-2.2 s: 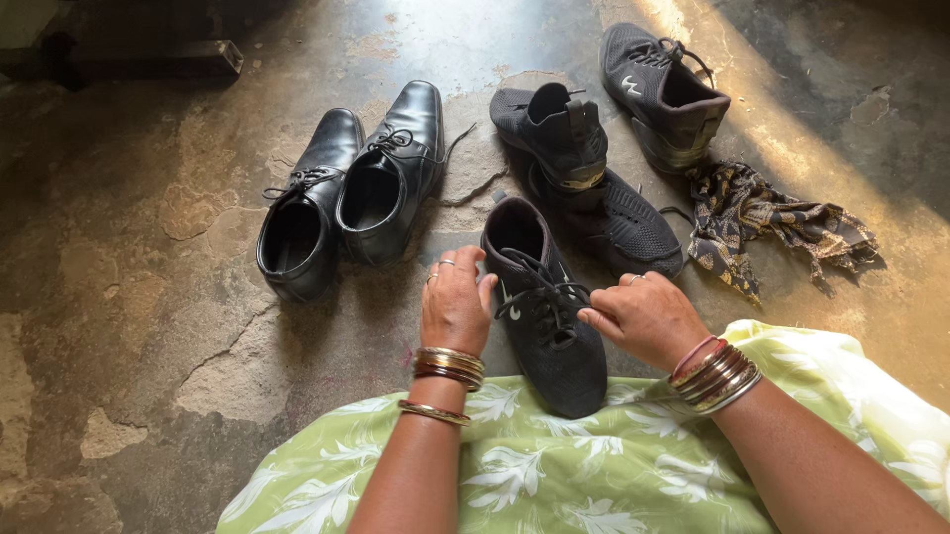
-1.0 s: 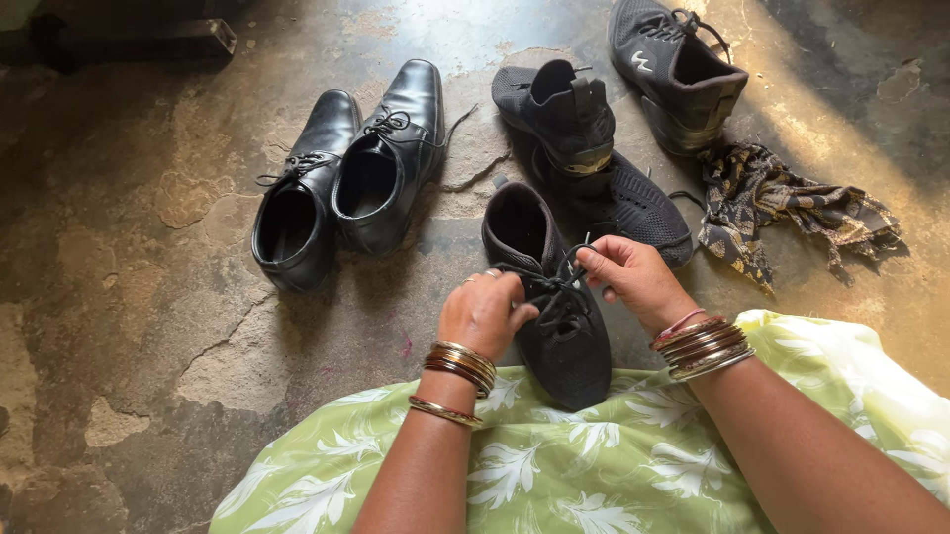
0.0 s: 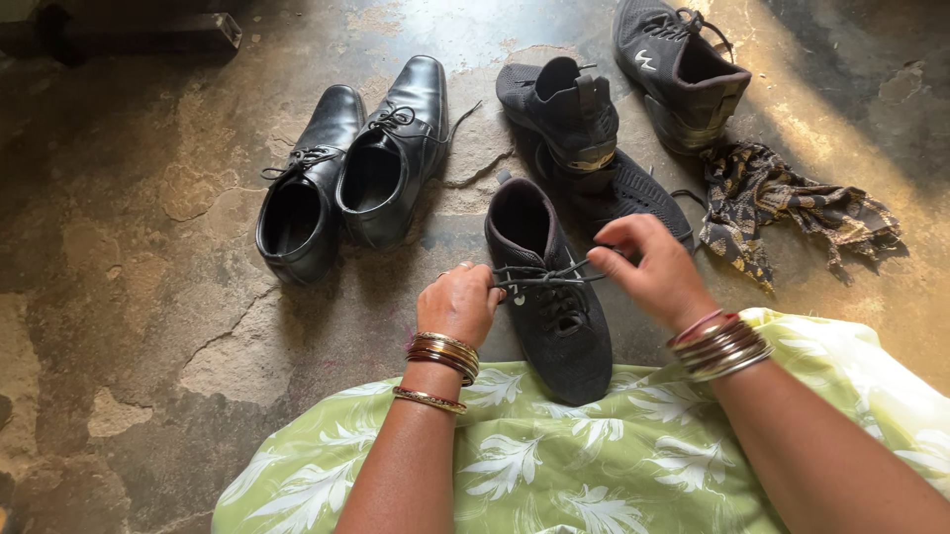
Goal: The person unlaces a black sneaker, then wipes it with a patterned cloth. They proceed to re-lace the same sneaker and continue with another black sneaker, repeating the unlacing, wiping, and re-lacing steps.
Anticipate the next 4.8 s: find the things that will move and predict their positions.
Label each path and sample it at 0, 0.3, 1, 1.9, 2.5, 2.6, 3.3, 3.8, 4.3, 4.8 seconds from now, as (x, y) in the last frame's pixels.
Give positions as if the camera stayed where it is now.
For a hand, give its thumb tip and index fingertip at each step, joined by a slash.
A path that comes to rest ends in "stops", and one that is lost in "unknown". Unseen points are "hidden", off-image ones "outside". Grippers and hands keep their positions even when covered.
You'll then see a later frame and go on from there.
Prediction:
left hand: (503, 291)/(486, 291) (508, 289)/(493, 289) (505, 284)/(493, 286) (489, 258)/(492, 273) (494, 243)/(491, 244) (456, 218)/(467, 226) (409, 224)/(334, 224) (551, 273)/(533, 288) (439, 212)/(466, 223) (493, 265)/(500, 258)
right hand: (596, 256)/(606, 243) (570, 285)/(584, 277) (610, 285)/(625, 279) (589, 282)/(596, 275) (574, 300)/(561, 267) (572, 298)/(559, 261) (564, 295)/(562, 264) (696, 192)/(694, 208) (623, 240)/(671, 193) (557, 282)/(558, 264)

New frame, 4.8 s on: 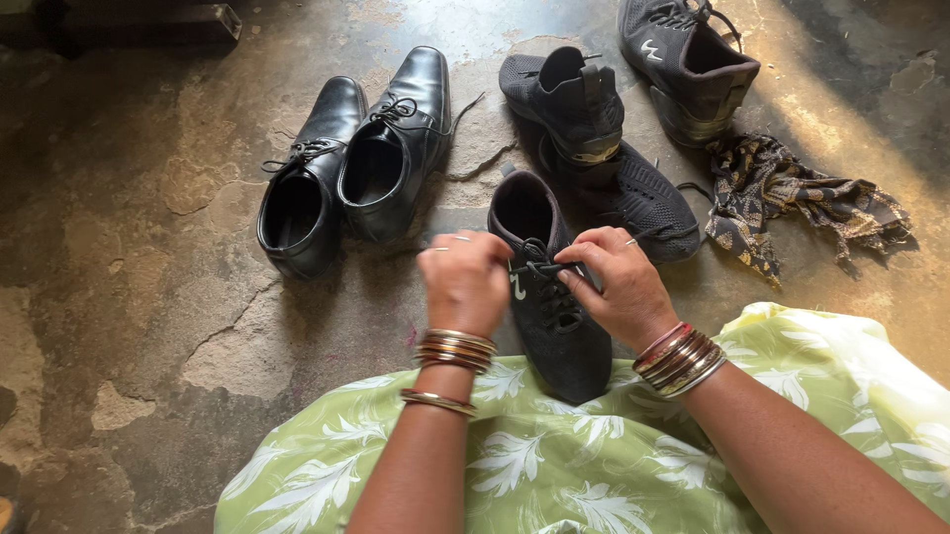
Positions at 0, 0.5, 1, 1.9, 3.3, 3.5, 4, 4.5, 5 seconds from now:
left hand: (495, 260)/(502, 254) (538, 272)/(542, 264) (549, 301)/(537, 291) (377, 223)/(371, 214) (435, 240)/(430, 237) (433, 254)/(429, 258) (408, 236)/(394, 244) (513, 266)/(505, 276) (509, 245)/(525, 250)
right hand: (561, 277)/(562, 259) (566, 272)/(560, 264) (557, 297)/(552, 280) (714, 189)/(722, 173) (631, 241)/(634, 233) (632, 243)/(641, 234) (647, 229)/(646, 217) (590, 275)/(600, 270) (592, 249)/(575, 261)

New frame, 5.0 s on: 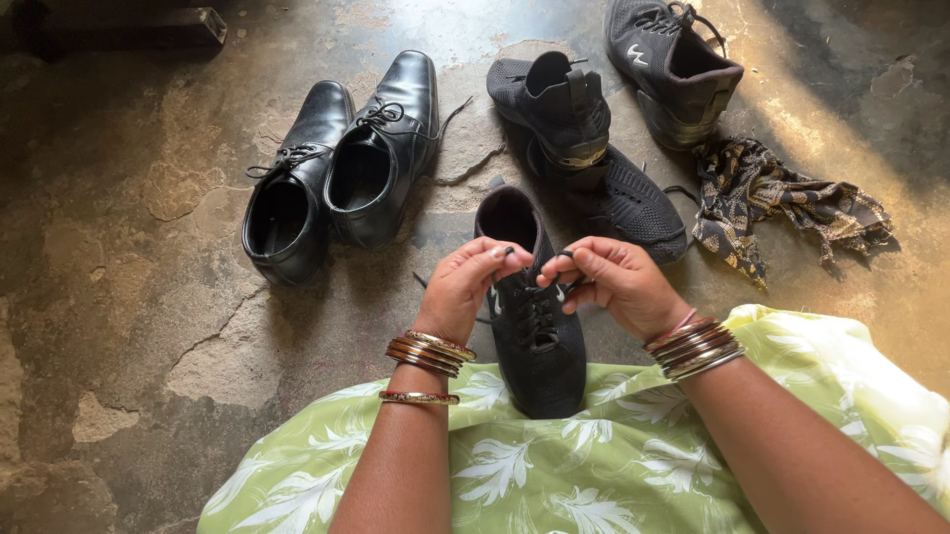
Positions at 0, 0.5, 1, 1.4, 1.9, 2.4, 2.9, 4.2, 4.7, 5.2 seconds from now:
left hand: (499, 252)/(516, 257) (548, 268)/(544, 259) (535, 273)/(513, 252) (535, 288)/(529, 274) (531, 290)/(520, 285) (528, 276)/(531, 284) (502, 266)/(492, 270) (519, 266)/(529, 270) (532, 269)/(530, 267) (546, 271)/(540, 260)
right hand: (582, 256)/(566, 268) (542, 271)/(533, 273) (548, 259)/(540, 257) (552, 268)/(540, 255) (543, 287)/(539, 272) (544, 304)/(539, 299) (560, 296)/(571, 283) (580, 260)/(563, 265) (562, 248)/(554, 253) (543, 286)/(525, 269)

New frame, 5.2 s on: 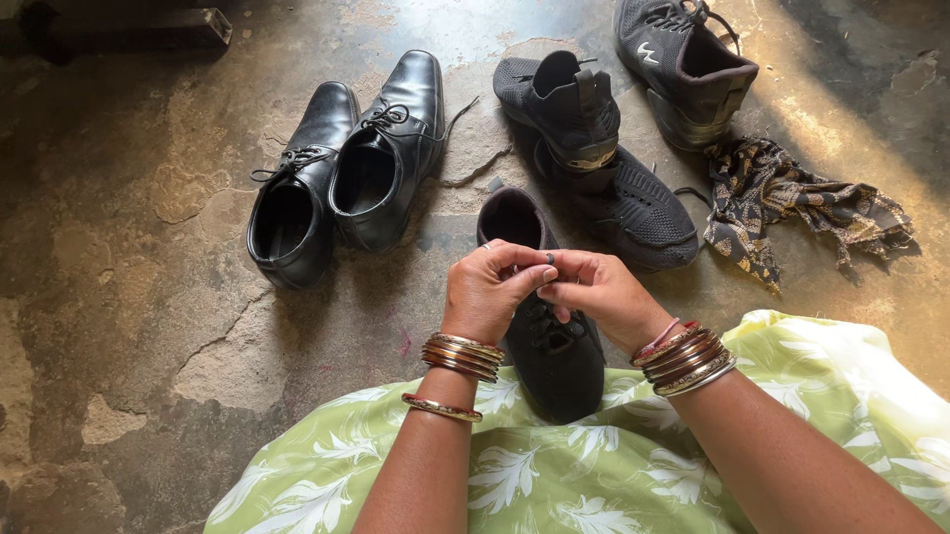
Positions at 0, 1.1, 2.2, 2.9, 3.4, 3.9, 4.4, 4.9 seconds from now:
left hand: (549, 271)/(544, 260) (547, 286)/(537, 280) (539, 274)/(540, 262) (515, 270)/(510, 268) (451, 256)/(440, 259) (516, 307)/(509, 303) (538, 292)/(525, 290) (547, 323)/(522, 315)
right hand: (547, 286)/(529, 269) (562, 284)/(546, 271) (557, 277)/(567, 273) (562, 284)/(580, 278) (589, 290)/(606, 293) (581, 297)/(586, 292) (587, 265)/(580, 282) (596, 255)/(588, 274)

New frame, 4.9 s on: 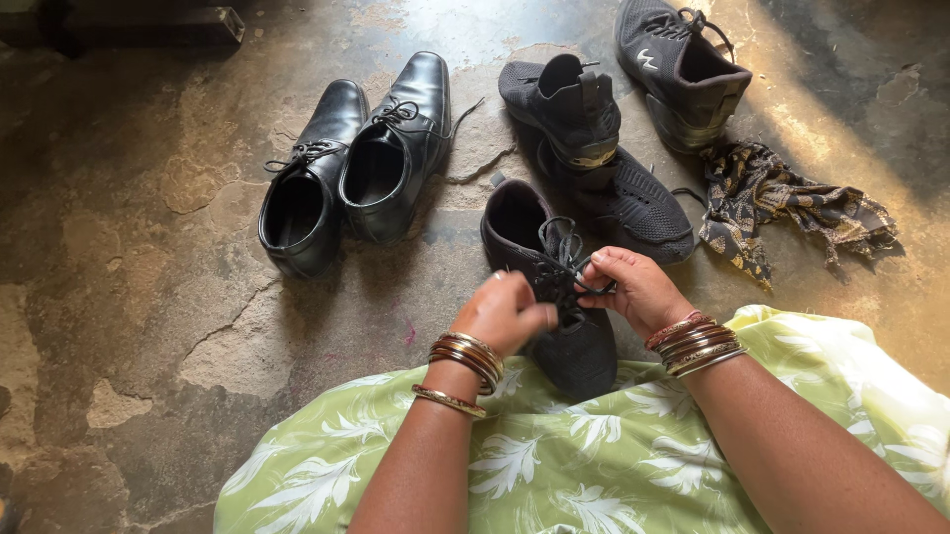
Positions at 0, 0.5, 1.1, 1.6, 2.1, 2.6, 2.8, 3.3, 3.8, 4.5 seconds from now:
black lace-up sneaker with white logo: (549, 292) (548, 292) (534, 285) stops
left hand: (550, 319)/(525, 310) (539, 280)/(541, 257) (504, 259)/(493, 258) (505, 265)/(494, 259) (540, 258)/(520, 263) (512, 242)/(496, 249) (508, 243)/(492, 255) (497, 257)/(485, 263) stops
right hand: (598, 254)/(591, 272) (557, 309)/(575, 302) (591, 298)/(589, 292) (579, 288)/(575, 284) (559, 312)/(553, 297) (570, 303)/(564, 292) (586, 264)/(591, 268) (578, 290)/(577, 281) (576, 290)/(579, 280) (583, 284)/(587, 282)

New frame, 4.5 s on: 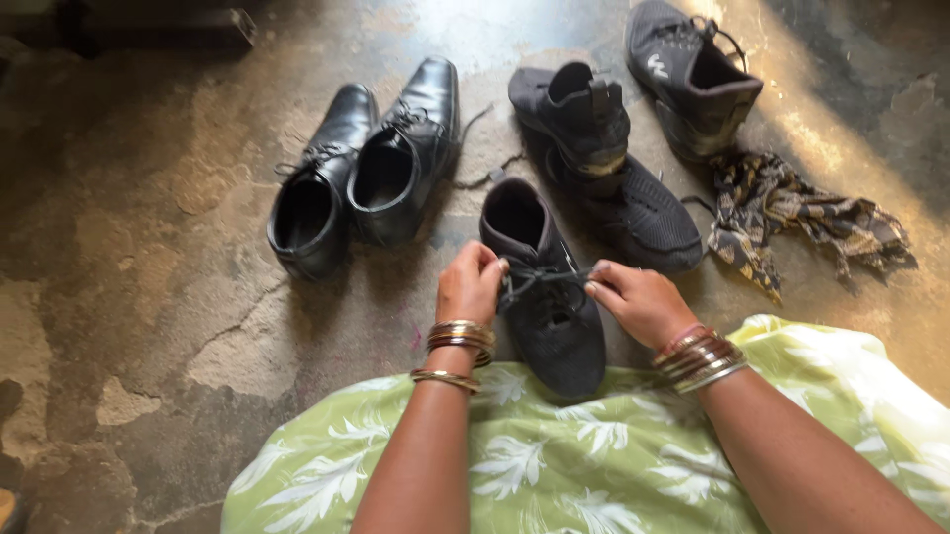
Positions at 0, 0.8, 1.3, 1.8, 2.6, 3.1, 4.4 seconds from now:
black lace-up sneaker with white logo: (543, 289) (512, 231) (456, 180) (108, 205) (177, 247) stops
black lace-up sneaker with white logo: (692, 82) (692, 82) (692, 82) (692, 82) (692, 82) (692, 82) (671, 80)
black knit mesh sneaker: (573, 119) (573, 119) (573, 119) (573, 119) (573, 119) (573, 119) (492, 122)
left hand: (502, 263)/(492, 263) (502, 257)/(478, 241) (439, 230)/(422, 228) (133, 231)/(129, 245) (419, 213)/(398, 186) (527, 224)/(516, 206) (534, 227)/(502, 167)
right hand: (590, 289)/(593, 288) (661, 233)/(657, 223) (599, 251)/(592, 243) (458, 244)/(451, 237) (528, 224)/(529, 210) (590, 120)/(593, 45) (674, 140)/(690, 98)

